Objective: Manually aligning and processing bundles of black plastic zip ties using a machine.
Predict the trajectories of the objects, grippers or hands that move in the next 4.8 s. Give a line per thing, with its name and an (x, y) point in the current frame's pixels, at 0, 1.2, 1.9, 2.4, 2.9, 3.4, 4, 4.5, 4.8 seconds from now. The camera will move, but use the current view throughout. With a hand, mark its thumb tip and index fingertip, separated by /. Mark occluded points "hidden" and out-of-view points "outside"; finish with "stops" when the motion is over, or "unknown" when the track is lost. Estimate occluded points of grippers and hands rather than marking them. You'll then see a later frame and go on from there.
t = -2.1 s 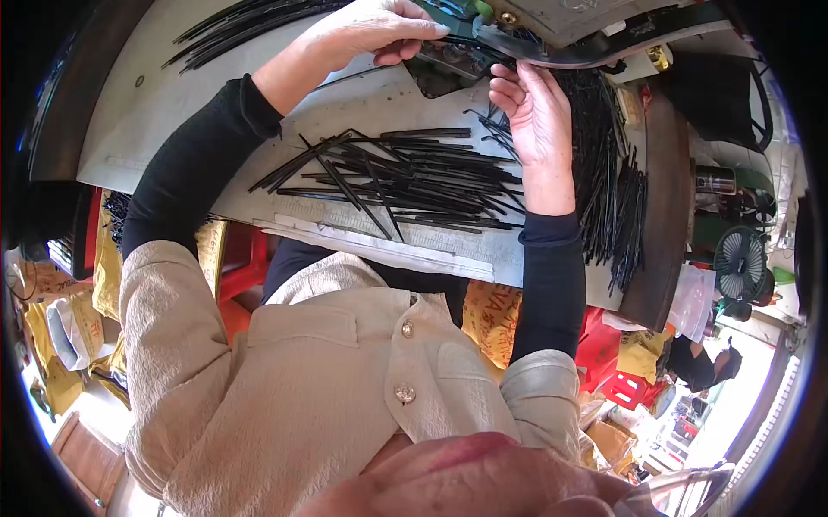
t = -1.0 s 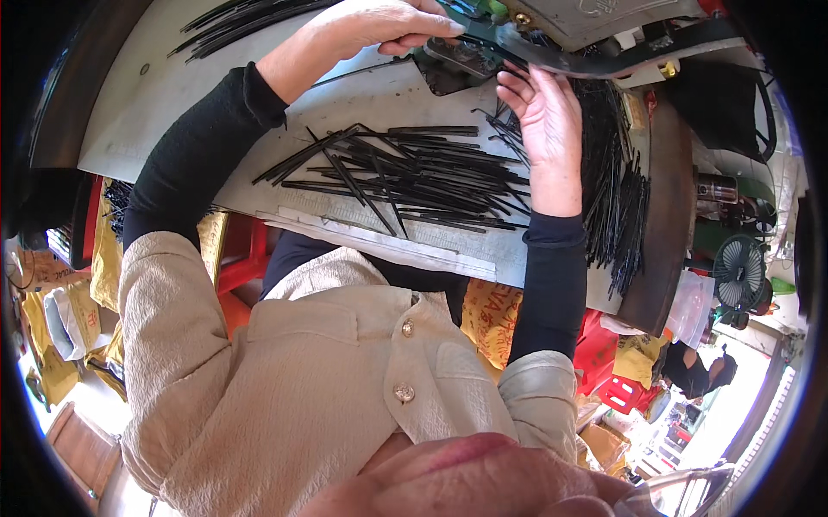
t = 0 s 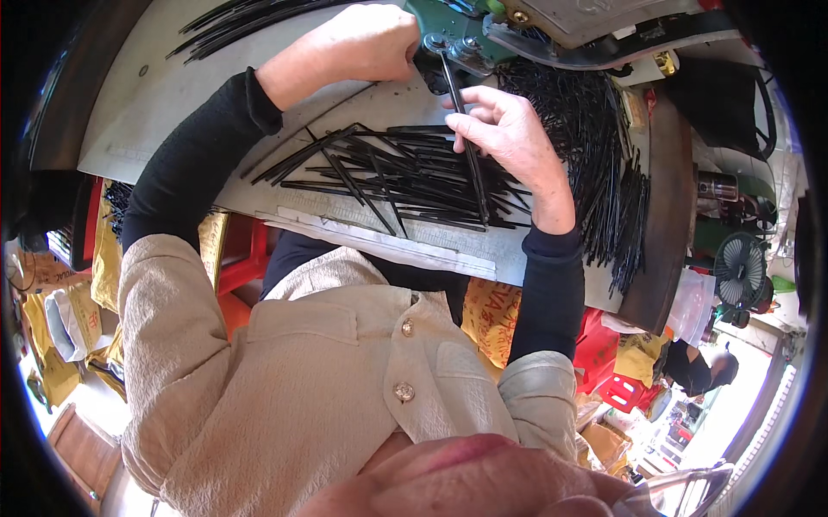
thin black rod: (317, 119) (358, 80) (362, 87) (364, 85) (366, 81) (364, 83) (398, 135) (399, 124) (399, 113)
left hand: (398, 64)/(397, 53) (461, 39)/(462, 44) (457, 37)/(462, 34) (468, 33)/(466, 38) (468, 32)/(457, 46) (465, 31)/(443, 53) (465, 47)/(460, 51) (471, 42)/(463, 59) (471, 39)/(461, 61)
right hand: (453, 119)/(445, 104) (460, 107)/(450, 90) (461, 102)/(450, 87) (468, 95)/(453, 80) (468, 91)/(455, 82) (482, 81)/(466, 81) (473, 74)/(462, 76) (474, 68)/(463, 69) (473, 67)/(464, 67)

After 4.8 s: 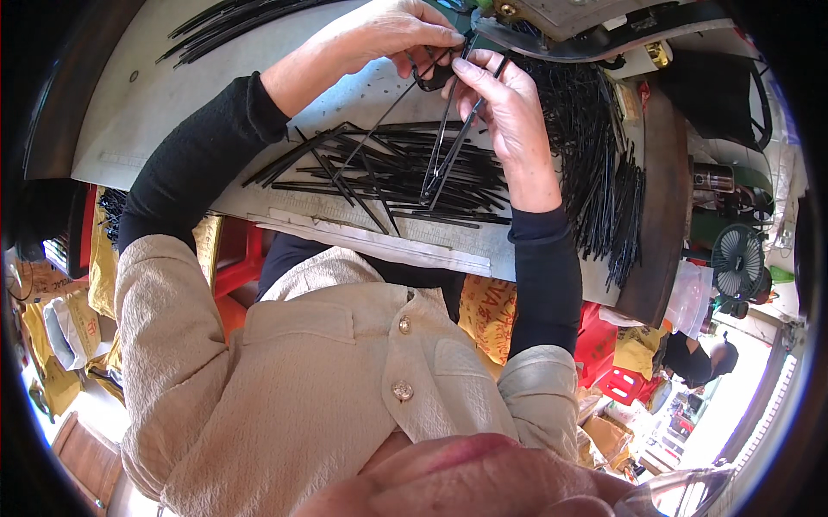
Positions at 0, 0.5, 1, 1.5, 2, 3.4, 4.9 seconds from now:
left hand: (461, 35)/(451, 57) (456, 33)/(442, 54) (453, 35)/(437, 56) (454, 34)/(434, 56) (456, 36)/(436, 54) (422, 129)/(415, 116) (428, 93)/(421, 89)
right hand: (463, 63)/(454, 63) (460, 59)/(448, 62) (457, 58)/(446, 63) (459, 58)/(447, 62) (459, 59)/(447, 64) (537, 142)/(540, 126) (512, 124)/(509, 124)

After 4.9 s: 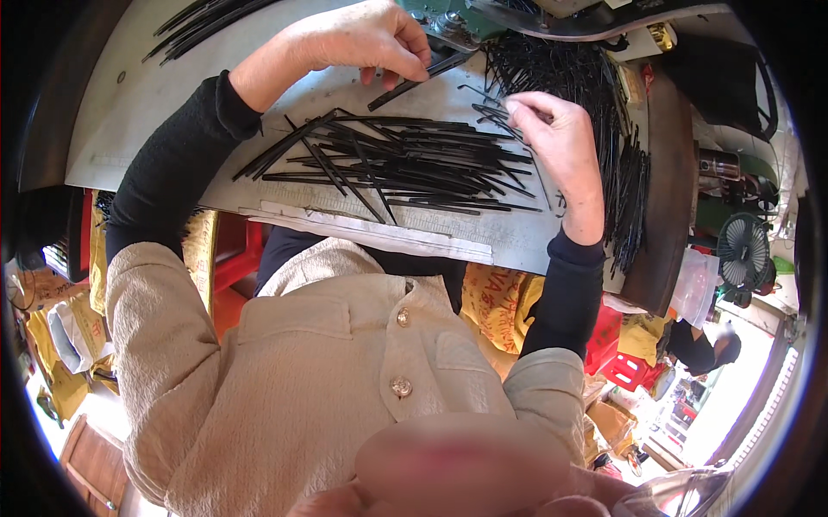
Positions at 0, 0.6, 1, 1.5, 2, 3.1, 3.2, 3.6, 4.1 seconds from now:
short black rib: (419, 79) (427, 89) (428, 86) (417, 78) (401, 51) (411, 68) (408, 59) (405, 41) (406, 40)
short black rib: hidden hidden hidden hidden (421, 112) (371, 96) stops
thin hooked wire: (489, 96) (473, 61) (466, 51) (461, 67) (470, 78) (460, 89) (467, 83) (469, 65) (470, 63)
left hand: (422, 76)/(416, 72) (441, 81)/(432, 79) (444, 61)/(431, 79) (455, 79)/(441, 77) (423, 24)/(407, 44) (394, 70)/(398, 59) (403, 58)/(394, 49) (395, 47)/(390, 47) (396, 45)/(393, 43)
right hand: (512, 106)/(509, 106) (472, 68)/(461, 68) (483, 66)/(474, 68) (473, 70)/(463, 72) (477, 93)/(471, 99) (479, 112)/(477, 104) (482, 109)/(479, 102) (481, 78)/(463, 73) (482, 77)/(463, 69)

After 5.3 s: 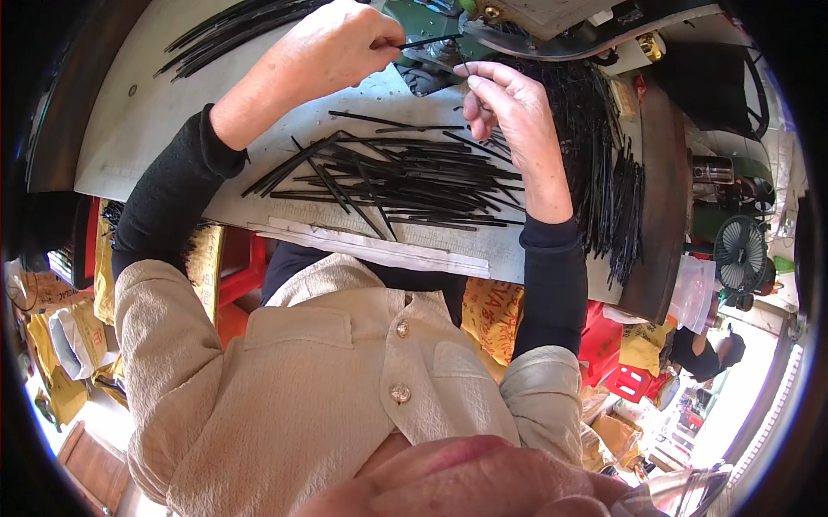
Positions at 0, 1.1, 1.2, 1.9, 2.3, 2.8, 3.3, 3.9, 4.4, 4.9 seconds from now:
short black rib: (408, 45) (472, 92) (477, 101) (460, 137) (466, 135) (470, 140) (448, 66) (463, 78) (476, 41) (477, 44)
long black rib: hidden (287, 29) (290, 29) (353, 87) (359, 83) (358, 81) (406, 83) (411, 79) (437, 33) (440, 34)
left hand: (393, 50)/(395, 43) (314, 17)/(311, 10) (320, 18)/(317, 11) (431, 48)/(444, 35) (438, 44)/(448, 35) (441, 42)/(430, 57) (433, 80)/(423, 81) (441, 78)/(416, 93) (427, 26)/(405, 50) (431, 26)/(405, 50)
right hand: (478, 81)/(458, 75) (532, 67)/(518, 58) (534, 67)/(520, 57) (446, 79)/(430, 82) (448, 74)/(433, 75) (448, 73)/(429, 77) (452, 84)/(443, 82) (484, 77)/(467, 65) (510, 58)/(500, 54) (513, 57)/(505, 51)

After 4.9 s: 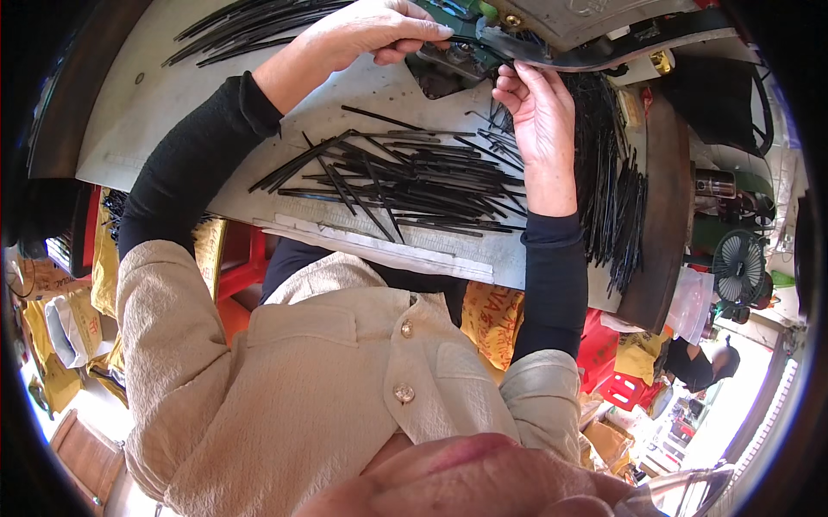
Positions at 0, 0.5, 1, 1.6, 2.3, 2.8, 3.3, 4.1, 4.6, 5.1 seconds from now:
long black rib: (455, 37) (457, 38) (462, 39) (460, 76) (470, 67) stops
left hand: (447, 29)/(420, 51) (448, 31)/(425, 50) (450, 32)/(426, 50) (355, 46)/(348, 30) (126, 245)/(132, 256) (144, 229)/(152, 246) (135, 215)/(139, 219) (135, 243)/(145, 247) (140, 220)/(140, 209) (145, 210)/(138, 201)
right hand: (526, 64)/(518, 57) (521, 64)/(514, 59) (529, 65)/(528, 53) (478, 106)/(473, 90) stops

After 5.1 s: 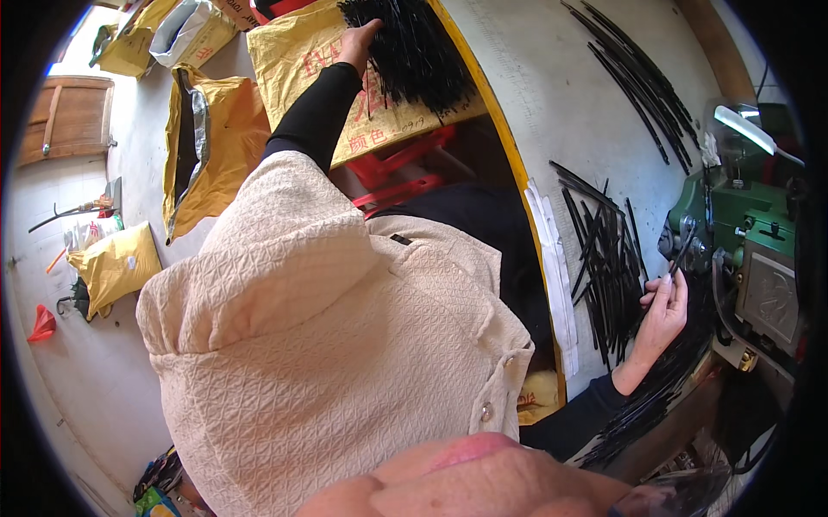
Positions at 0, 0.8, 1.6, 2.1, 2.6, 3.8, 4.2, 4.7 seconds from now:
bundle of thin black rods: hidden (372, 59) (354, 62) (340, 71) (339, 75) (313, 70) (345, 56) (536, 14)
left hand: (379, 37)/(382, 25) (387, 39)/(389, 34) (364, 34)/(364, 39) (343, 41)/(349, 39) (353, 52)/(356, 45) (331, 34)/(331, 39) outside outside

